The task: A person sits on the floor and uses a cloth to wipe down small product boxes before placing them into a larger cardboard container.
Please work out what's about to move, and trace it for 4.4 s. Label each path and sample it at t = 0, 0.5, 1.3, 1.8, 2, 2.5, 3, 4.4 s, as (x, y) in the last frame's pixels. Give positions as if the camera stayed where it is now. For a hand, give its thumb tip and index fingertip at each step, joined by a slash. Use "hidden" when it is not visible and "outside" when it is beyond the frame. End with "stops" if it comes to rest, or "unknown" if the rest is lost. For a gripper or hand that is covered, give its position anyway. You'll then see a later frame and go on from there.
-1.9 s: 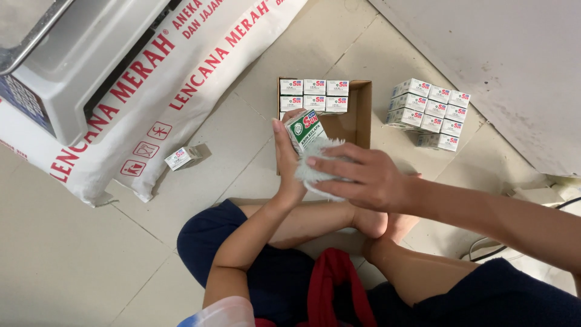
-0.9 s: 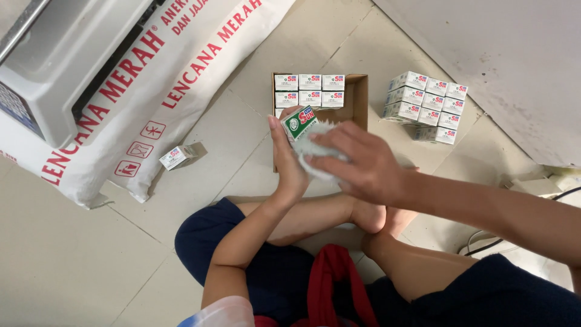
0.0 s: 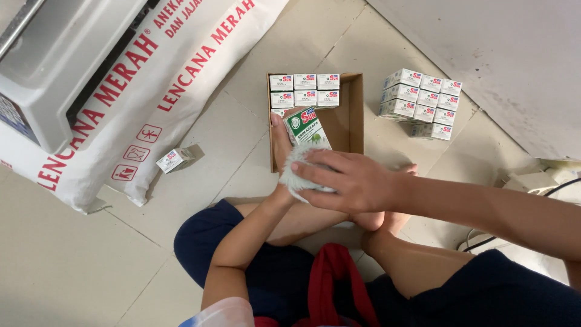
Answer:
small green and white Sun carton: (309, 136) (303, 135) (303, 135) (303, 139) (307, 137) (306, 137) (309, 144) (314, 118)
fluffy white cloth: (306, 174) (310, 168) (306, 170) (321, 148) (308, 174) (310, 169) (322, 141) (309, 120)
left hand: (270, 116)/(297, 106) (268, 117)/(292, 104) (267, 118)/(293, 108) (270, 107)/(295, 99) (277, 113)/(299, 108) (271, 112)/(290, 107) (282, 109)/(306, 102) (317, 78)/(347, 77)
right hand: (309, 196)/(302, 191) (325, 190)/(305, 180) (310, 195)/(301, 191) (323, 158)/(306, 148) (313, 191)/(303, 183) (322, 186)/(304, 174) (327, 156)/(308, 138) (345, 141)/(333, 147)

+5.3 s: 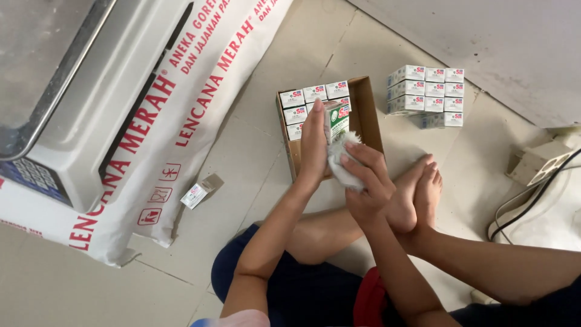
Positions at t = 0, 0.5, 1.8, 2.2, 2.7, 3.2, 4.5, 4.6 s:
small green and white Sun carton: (337, 124) (330, 127) (333, 133) (344, 139) (356, 145) (353, 148) (356, 138) (355, 141)
fluffy white cloth: (345, 162) (343, 145) (357, 149) (368, 150) (382, 141) (368, 153) (362, 173) (366, 168)
left hand: (319, 108)/(338, 113) (317, 97)/(329, 96) (313, 108)/(336, 109) (325, 117)/(347, 116) (343, 118)/(361, 119) (345, 119)/(367, 121) (346, 121)/(364, 123) (339, 120)/(353, 117)
right hand: (342, 158)/(340, 157) (335, 144)/(336, 141) (351, 141)/(352, 145) (368, 137)/(366, 146) (379, 130)/(383, 134) (360, 151)/(368, 152) (359, 164)/(361, 163) (363, 157)/(364, 158)

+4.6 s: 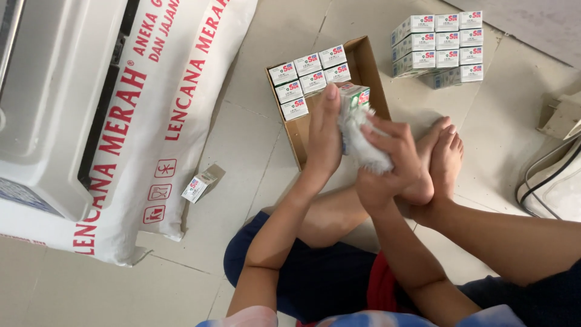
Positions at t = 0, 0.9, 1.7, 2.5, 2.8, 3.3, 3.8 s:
small green and white Sun carton: (354, 113) (336, 107) (349, 119) (360, 125) (340, 129) (343, 127) (350, 121)
fluffy white cloth: (367, 144) (351, 151) (374, 116) (393, 115) (358, 128) (370, 114) (381, 122)
left hand: (333, 91)/(351, 85) (341, 83)/(350, 78) (341, 84)/(356, 81) (364, 87)/(370, 85) (352, 96)/(366, 86) (343, 92)/(348, 86) (349, 101)/(361, 92)
right hand: (362, 132)/(364, 131) (340, 150)/(342, 148) (369, 109)/(372, 111) (390, 106)/(386, 104) (353, 130)/(336, 126) (363, 116)/(355, 109) (379, 124)/(370, 116)

